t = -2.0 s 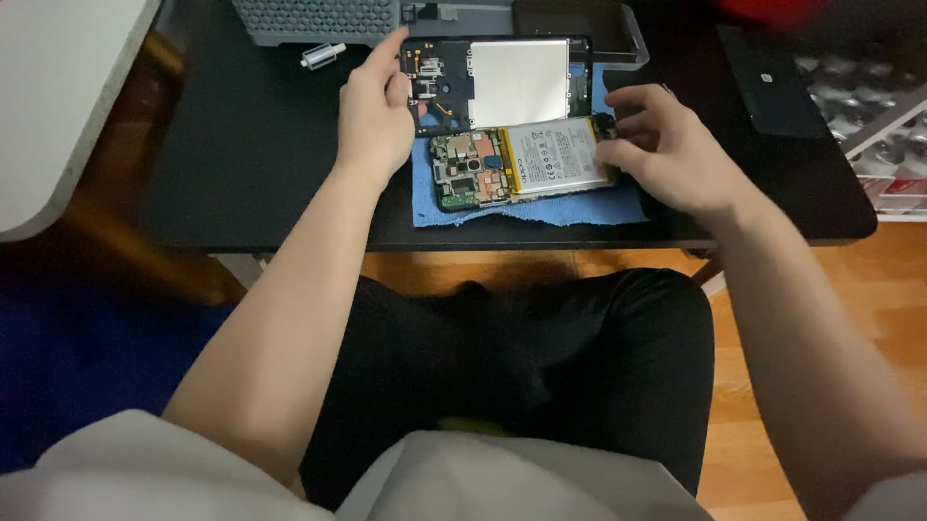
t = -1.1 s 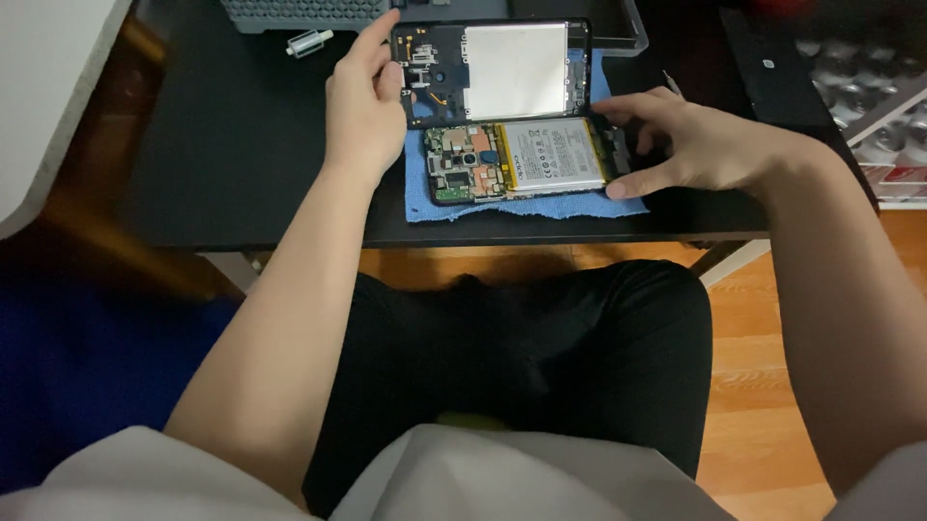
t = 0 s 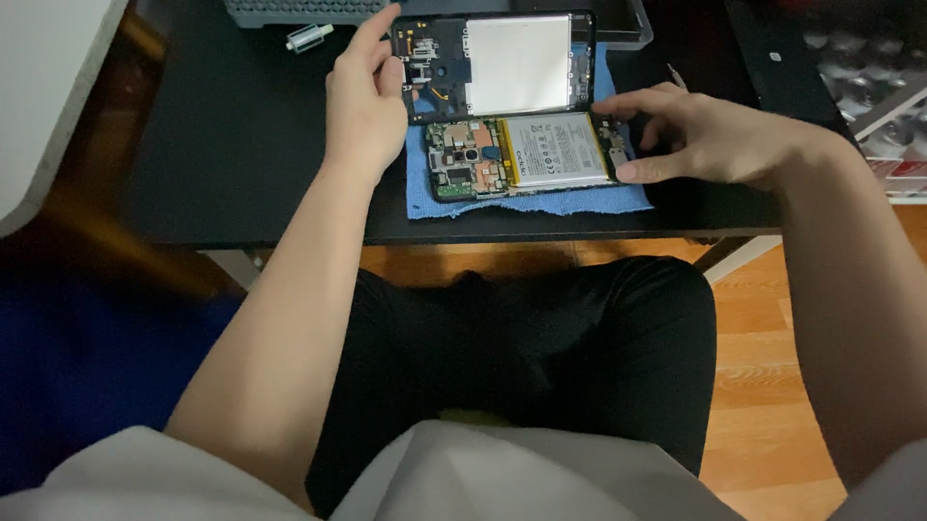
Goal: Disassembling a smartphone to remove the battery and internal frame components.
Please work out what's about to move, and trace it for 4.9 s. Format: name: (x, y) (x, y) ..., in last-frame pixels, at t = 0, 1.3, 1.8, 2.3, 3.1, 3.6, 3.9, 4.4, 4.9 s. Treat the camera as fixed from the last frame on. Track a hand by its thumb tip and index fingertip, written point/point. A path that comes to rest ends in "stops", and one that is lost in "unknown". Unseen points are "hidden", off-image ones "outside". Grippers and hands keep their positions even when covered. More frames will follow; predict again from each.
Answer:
small black and silver speaker module: (618, 146) (626, 148) (617, 149) (620, 147) (700, 149) hidden hidden hidden hidden
right hand: (626, 180)/(598, 110) (639, 185)/(611, 104) (626, 193)/(601, 109) (630, 182)/(610, 102) (685, 117)/(674, 89) (627, 169)/(624, 107) (622, 163)/(623, 109) (626, 156)/(622, 111) (627, 149)/(629, 108)

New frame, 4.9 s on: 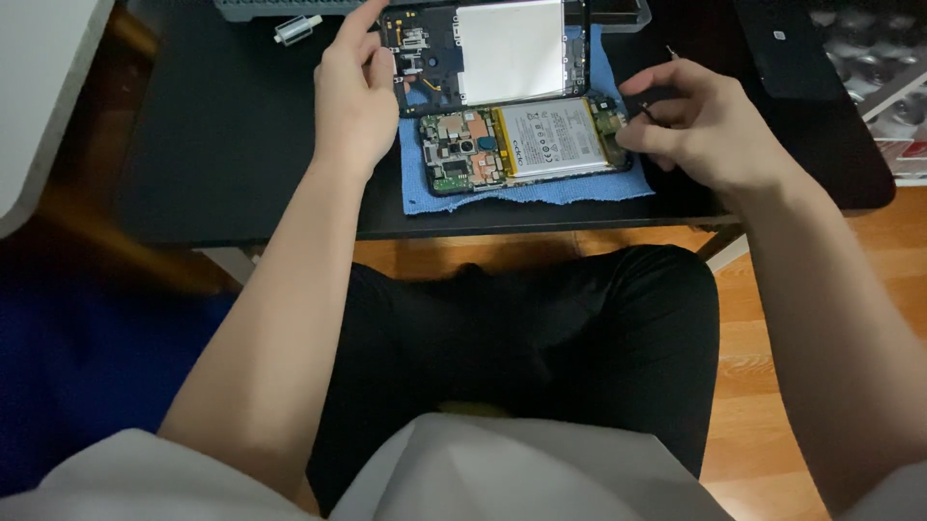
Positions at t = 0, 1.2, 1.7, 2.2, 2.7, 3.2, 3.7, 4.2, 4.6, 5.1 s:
black phone frame with silver plate: (487, 55) (487, 56) (486, 54) (487, 54) (486, 54) (485, 57) (484, 55) (484, 55) (480, 35) (471, 40)
small black and silver speaker module: hidden hidden hidden hidden (697, 140) (621, 134) (616, 141) stops
left hand: (382, 53)/(382, 1) (381, 55)/outside (381, 53)/outside (381, 54)/outside (382, 53)/outside (380, 54)/outside (379, 53)/outside (379, 51)/outside (364, 45)/outside (367, 48)/outside
right hand: (623, 138)/(625, 95) (613, 150)/(594, 112) (617, 146)/(597, 121) (614, 139)/(599, 122) (677, 83)/(642, 97) (616, 68)/(593, 91) (600, 117)/(596, 112) (595, 139)/(597, 122) (625, 104)/(615, 85) (601, 102)/(592, 97)

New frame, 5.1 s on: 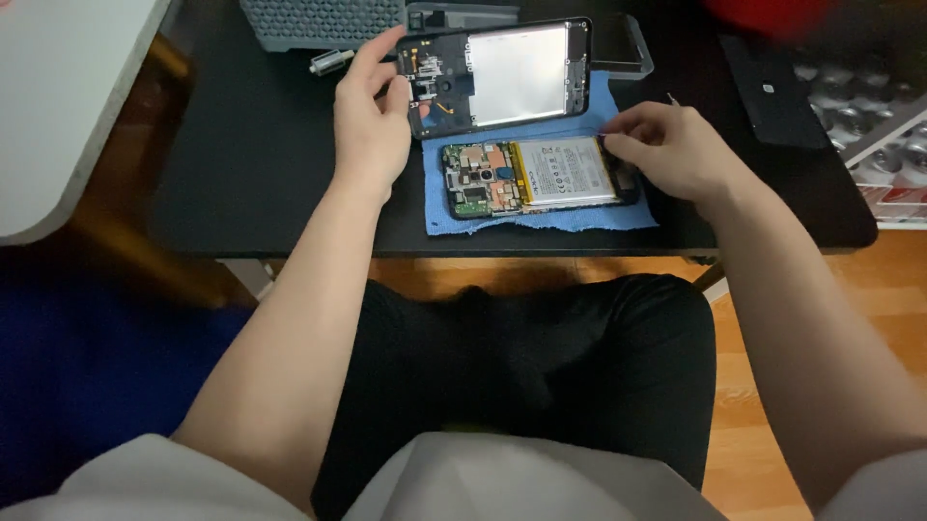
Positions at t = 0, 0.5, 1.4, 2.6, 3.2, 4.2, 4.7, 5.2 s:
black phone frame with silver plate: (495, 78) (495, 75) (484, 80) (475, 66) (475, 62) (468, 37) (501, 104) (611, 258)
phone body with battery and circuit board: (540, 175) (540, 175) (538, 176) (530, 173) (527, 170) (539, 159) (807, 105) (790, 117)
blue cloth: (539, 219) (539, 219) (539, 219) (539, 219) (539, 219) (539, 219) (539, 219) (648, 171)
left hand: (400, 80)/(401, 28) (399, 78)/(394, 36) (395, 74)/(390, 31) (384, 69)/(377, 29) (381, 68)/(374, 28) (368, 65)/(360, 32) (405, 50)/(426, 21) (589, 161)/(634, 163)
right hand: (611, 139)/(602, 134) (596, 150)/(602, 129) (564, 219)/(544, 130) (567, 220)/(537, 133) (565, 221)/(537, 143) (558, 226)/(525, 128) (745, 164)/(779, 151) (731, 170)/(751, 111)

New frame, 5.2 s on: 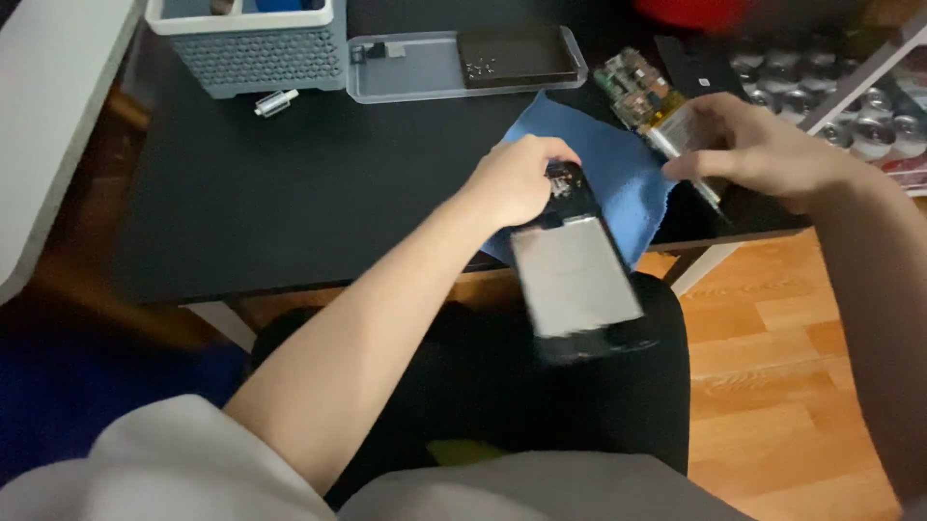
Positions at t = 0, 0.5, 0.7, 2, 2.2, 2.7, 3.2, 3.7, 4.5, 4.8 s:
black phone frame with silver plate: (571, 263) (435, 233) (526, 225) (503, 227) stops
phone body with battery and circuit board: (669, 127) (706, 117) (686, 115) (641, 112) stops
blue cloth: (594, 177) (514, 199) (484, 205) (480, 181) stops
thin metal screwdriver bit: (611, 113) (611, 113) (611, 113) (611, 113) (611, 113) (589, 123) (530, 119) (510, 124) (493, 125) (490, 124)
left hand: (537, 173)/(581, 170) (470, 130)/(512, 164) (475, 122)/(510, 141) (464, 117)/(491, 116) (491, 180)/(472, 123) (483, 229)/(464, 121) (460, 192)/(457, 118) (464, 164)/(461, 120) (454, 137)/(471, 139) (455, 138)/(469, 137)
right hand: (666, 170)/(684, 110) (682, 144)/(739, 106) (663, 145)/(744, 96) (614, 128)/(641, 125) (614, 123)/(624, 128) (605, 136)/(612, 124) (536, 120)/(528, 118) (504, 104)/(518, 123) (494, 104)/(498, 123) (492, 105)/(498, 124)

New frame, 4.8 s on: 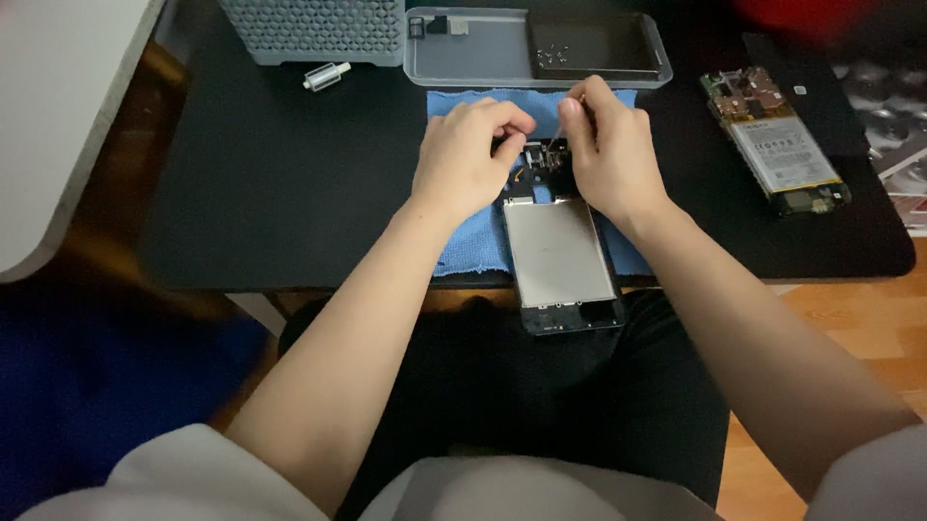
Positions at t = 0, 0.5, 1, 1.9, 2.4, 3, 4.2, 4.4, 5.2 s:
left hand: (518, 134)/(532, 134) (516, 136)/(532, 136) (520, 140)/(534, 136) (519, 140)/(531, 133) (519, 136)/(532, 129) (516, 136)/(533, 128) (517, 134)/(532, 128) (517, 135)/(532, 128) (536, 153)/(537, 139)
right hand: (565, 102)/(569, 123) (557, 110)/(564, 123) (550, 117)/(561, 135) (548, 112)/(542, 131) (549, 131)/(539, 91) (564, 114)/(545, 140) (566, 103)/(557, 131) (567, 103)/(555, 130) (556, 110)/(561, 132)

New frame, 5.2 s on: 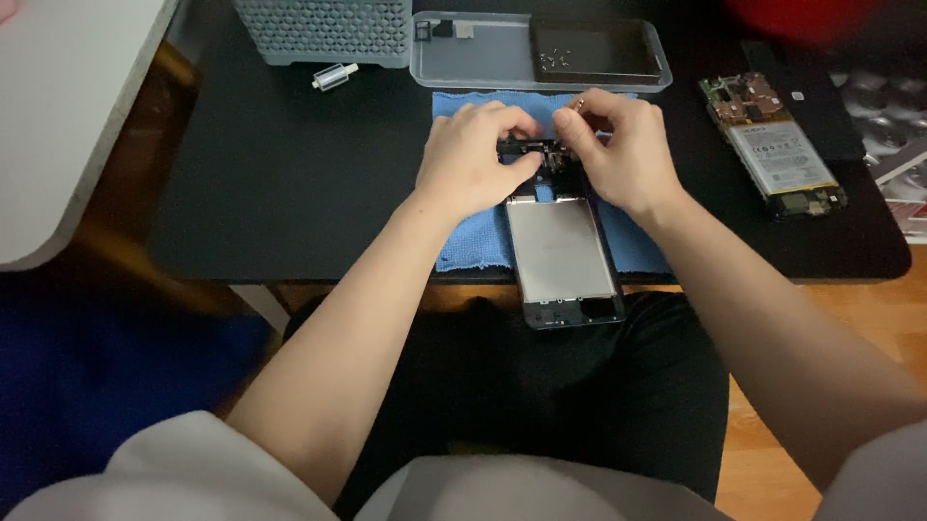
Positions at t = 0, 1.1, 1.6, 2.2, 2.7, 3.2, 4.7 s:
black phone frame with silver plate: (559, 234) (556, 234) (556, 237) (562, 239) (555, 241) (540, 237) (532, 239)
thin metal screwdriver bit: (571, 119) hidden (586, 133) (606, 150) (608, 152) (599, 158) (619, 153)
left hand: (537, 154)/(538, 141) (535, 153)/(538, 143) (538, 146)/(546, 149) (544, 133)/(527, 153) (546, 158)/(551, 137) (548, 158)/(547, 137) (627, 65)/(632, 58)
right hand: (557, 112)/(561, 134) (548, 120)/(578, 132) (575, 137)/(580, 135) (590, 148)/(595, 155) (589, 151)/(592, 154) (585, 157)/(588, 158) (604, 147)/(609, 152)

